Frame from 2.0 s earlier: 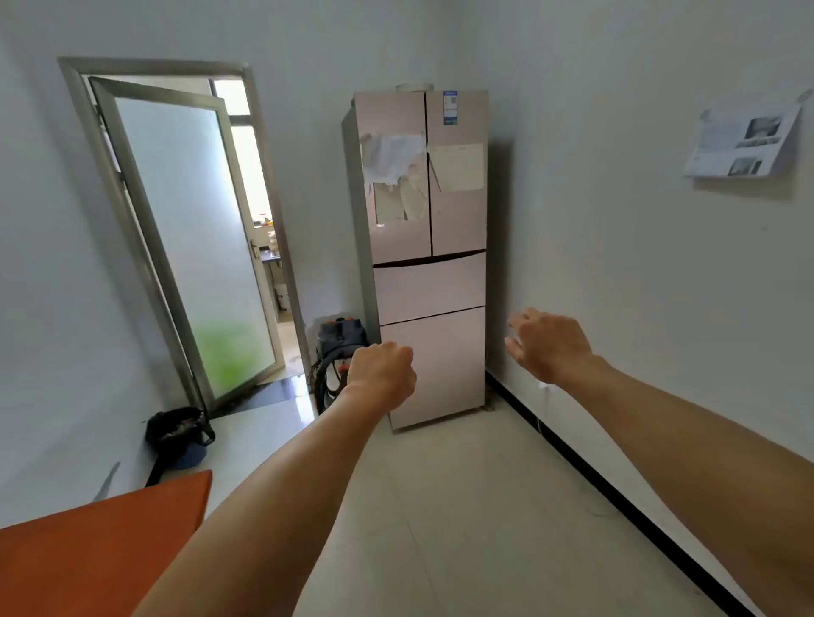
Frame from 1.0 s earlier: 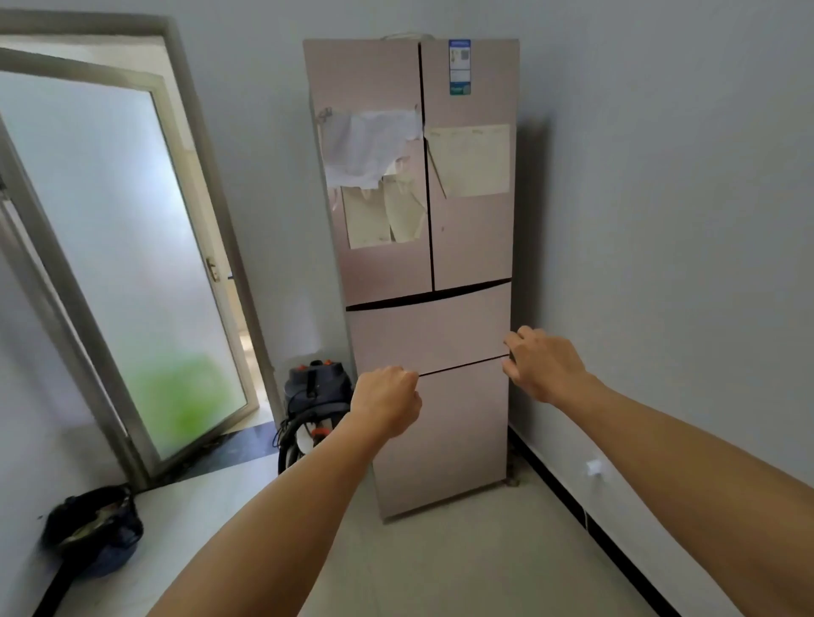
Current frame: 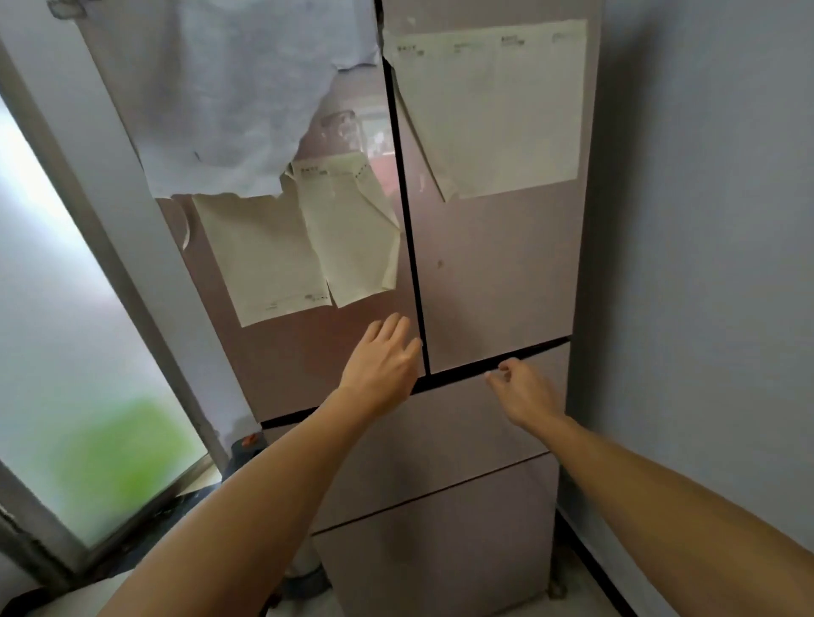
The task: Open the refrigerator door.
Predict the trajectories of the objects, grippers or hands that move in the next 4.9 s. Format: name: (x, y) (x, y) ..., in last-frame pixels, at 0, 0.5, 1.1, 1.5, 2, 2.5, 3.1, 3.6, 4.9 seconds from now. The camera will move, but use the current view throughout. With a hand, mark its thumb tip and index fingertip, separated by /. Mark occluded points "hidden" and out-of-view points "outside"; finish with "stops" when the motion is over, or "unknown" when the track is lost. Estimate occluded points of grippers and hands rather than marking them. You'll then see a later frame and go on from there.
pink refrigerator door with blue label: (490, 159) (494, 210) (504, 203) (552, 182) (680, 118) (681, 102) (680, 117) (618, 180) (618, 180)
pink refrigerator door with torn papers: (273, 191) (273, 191) (273, 191) (273, 191) (273, 191) (273, 191) (273, 191) (290, 195) (312, 230)
left hand: (404, 364)/(404, 349) (416, 300)/(435, 276) (467, 328)/(477, 299) (533, 344)/(534, 304) (598, 185)/(564, 162) (729, 171)/(706, 164) (637, 233)/(616, 201) (369, 385)/(378, 394) (335, 411)/(359, 421)
right hand: (489, 372)/(501, 368) (499, 334)/(486, 354) (515, 347)/(497, 361) (606, 361)/(589, 374) (707, 332)/(713, 282) (709, 312)/(717, 310) (677, 336)/(669, 317) (454, 301)/(445, 272) (414, 318)/(409, 268)

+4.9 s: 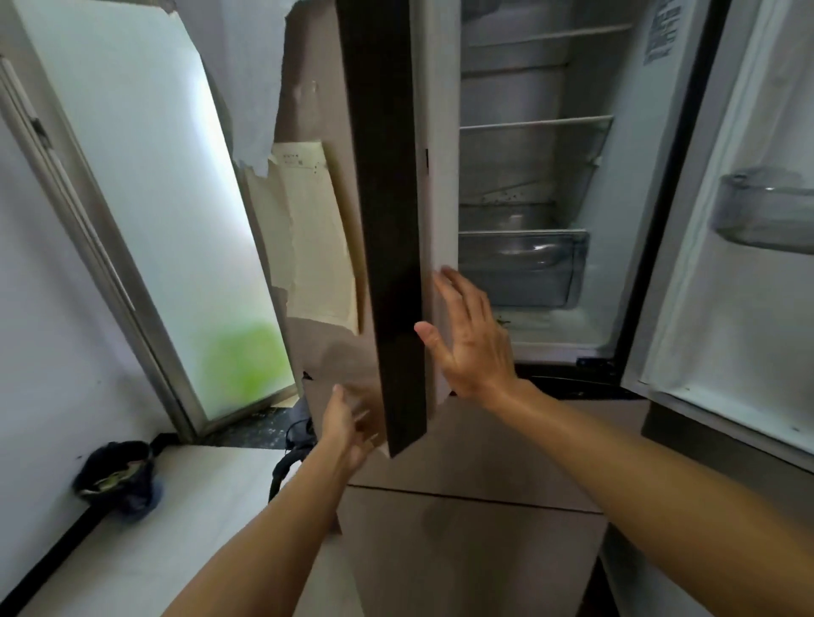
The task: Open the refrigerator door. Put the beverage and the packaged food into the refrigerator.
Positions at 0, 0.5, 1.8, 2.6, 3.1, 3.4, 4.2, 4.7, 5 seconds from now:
pink refrigerator door with torn papers: (350, 210) (185, 200) (60, 197) (7, 247) stops
left hand: (343, 385)/(370, 401) (126, 382)/(133, 382) (64, 354)/(55, 327) unknown
right hand: (418, 320)/(435, 268) (351, 362)/(355, 339) (218, 408)/(233, 379) outside unknown

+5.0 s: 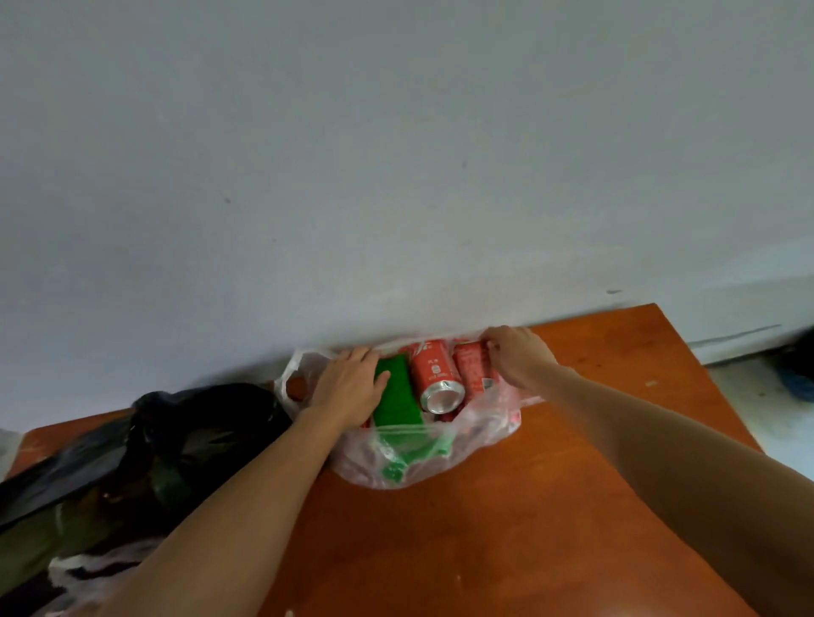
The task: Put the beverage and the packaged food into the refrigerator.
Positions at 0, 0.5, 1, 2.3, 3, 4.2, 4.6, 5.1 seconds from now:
green and white food packet: (399, 411) (399, 411) (399, 406) (499, 489) hidden hidden hidden hidden
red cola can: (435, 374) (423, 372) (471, 377) (747, 547) hidden hidden hidden hidden
left hand: (389, 367)/(382, 351) (375, 384)/(375, 361) (380, 445)/(393, 382) (534, 446)/(462, 462) unknown
right hand: (491, 343)/(480, 344) (405, 375)/(433, 352) (430, 372)/(456, 377) (690, 569)/(775, 469) unknown

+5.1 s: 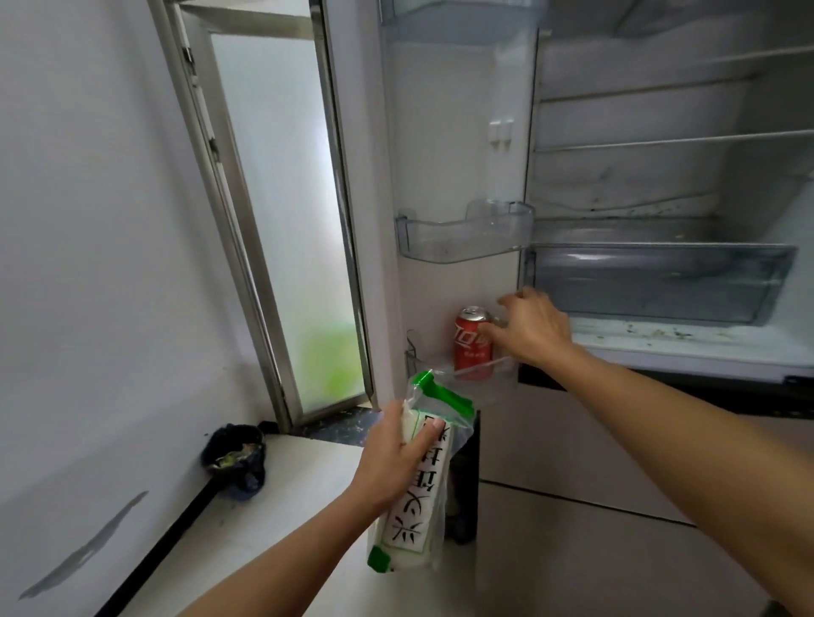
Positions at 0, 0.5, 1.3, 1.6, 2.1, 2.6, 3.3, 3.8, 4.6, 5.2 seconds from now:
green and white food packet: (420, 473) (584, 362) (565, 209) (552, 230) (565, 222) (552, 213) (556, 218) (556, 218) hidden hidden
left hand: (440, 416)/(424, 418) (599, 314)/(581, 315) (572, 175)/(557, 182) (563, 201)/(543, 204) (575, 233)/(554, 224) (555, 219)/(543, 211) (571, 234)/(561, 233) (574, 388)/(558, 383) unknown
right hand: (480, 323)/(501, 299) (657, 312)/(670, 303) (629, 215)/(629, 207) (616, 227)/(616, 228) (621, 224)/(624, 236) (616, 223)/(618, 232) (633, 245)/(630, 243) (608, 358)/(593, 345) outside unknown

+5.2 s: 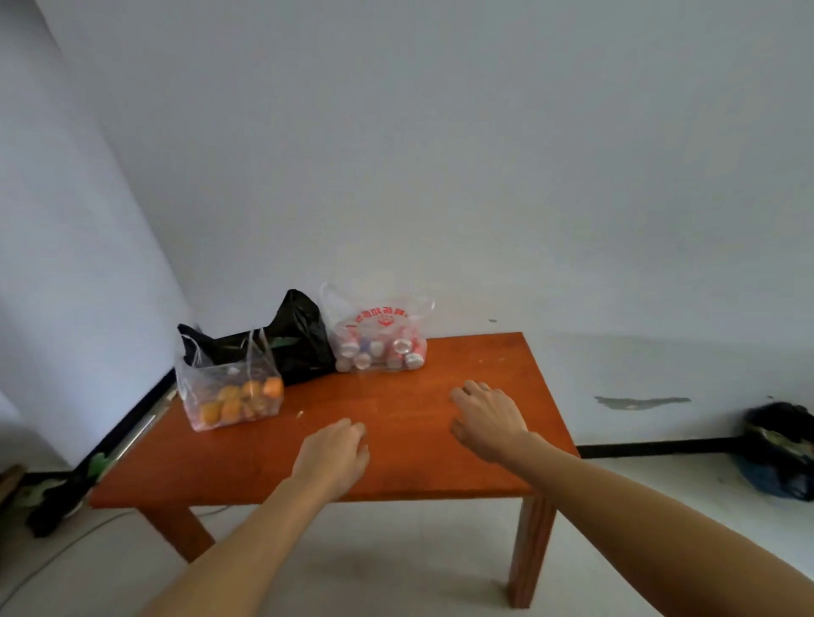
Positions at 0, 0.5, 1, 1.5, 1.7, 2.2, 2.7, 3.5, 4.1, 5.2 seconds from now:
red cola can: hidden hidden (378, 337) (378, 337) (378, 337) (379, 341) (381, 344) (365, 291) (544, 396) hidden
red cola can: hidden hidden (402, 329) (402, 329) (402, 329) (404, 331) (413, 333) (407, 292) (652, 503) hidden
left hand: (369, 437)/(367, 433) (335, 345)/(336, 344) (346, 308)/(349, 311) (368, 302)/(375, 295) (372, 321)/(376, 319) (373, 347)/(388, 331) (379, 352)/(392, 341) (372, 299)/(377, 281) (540, 421)/(575, 387) unknown
right hand: (450, 413)/(450, 397) (392, 338)/(392, 327) (382, 300)/(386, 295) (394, 310)/(396, 311) (399, 318)/(404, 320) (394, 334)/(413, 328) (405, 332)/(431, 325) (403, 298)/(429, 276) (628, 486)/(727, 470) unknown

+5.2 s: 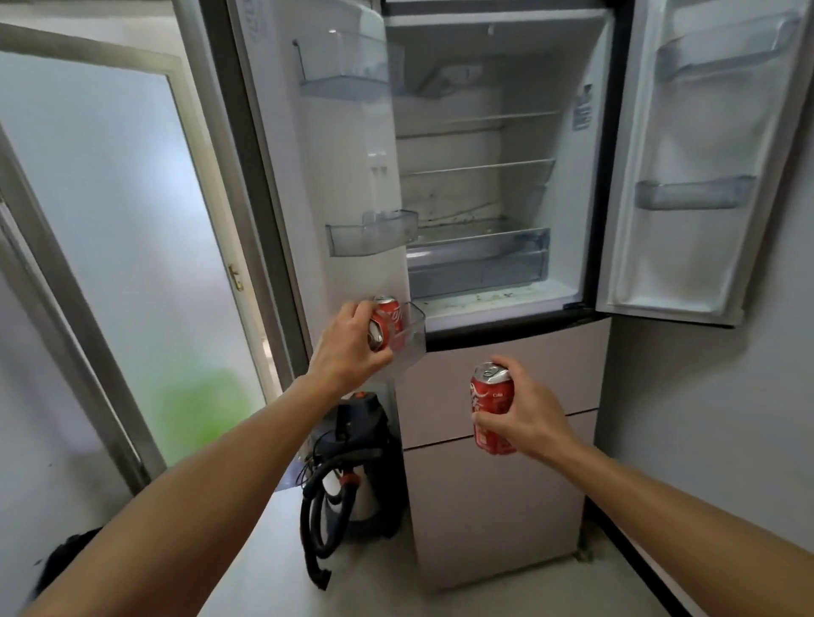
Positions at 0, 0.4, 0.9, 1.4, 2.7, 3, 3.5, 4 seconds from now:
red cola can: (493, 408) (483, 337) (452, 197) (375, 202) (397, 207) hidden hidden hidden
left hand: (397, 349)/(379, 309) (417, 331)/(386, 299) (392, 321)/(369, 309) (395, 335)/(375, 314) (281, 514)/(267, 518) outside unknown
right hand: (470, 418)/(491, 358) (466, 349)/(473, 303) (435, 190)/(454, 165) (353, 203)/(367, 172) (297, 366)/(292, 355) outside unknown

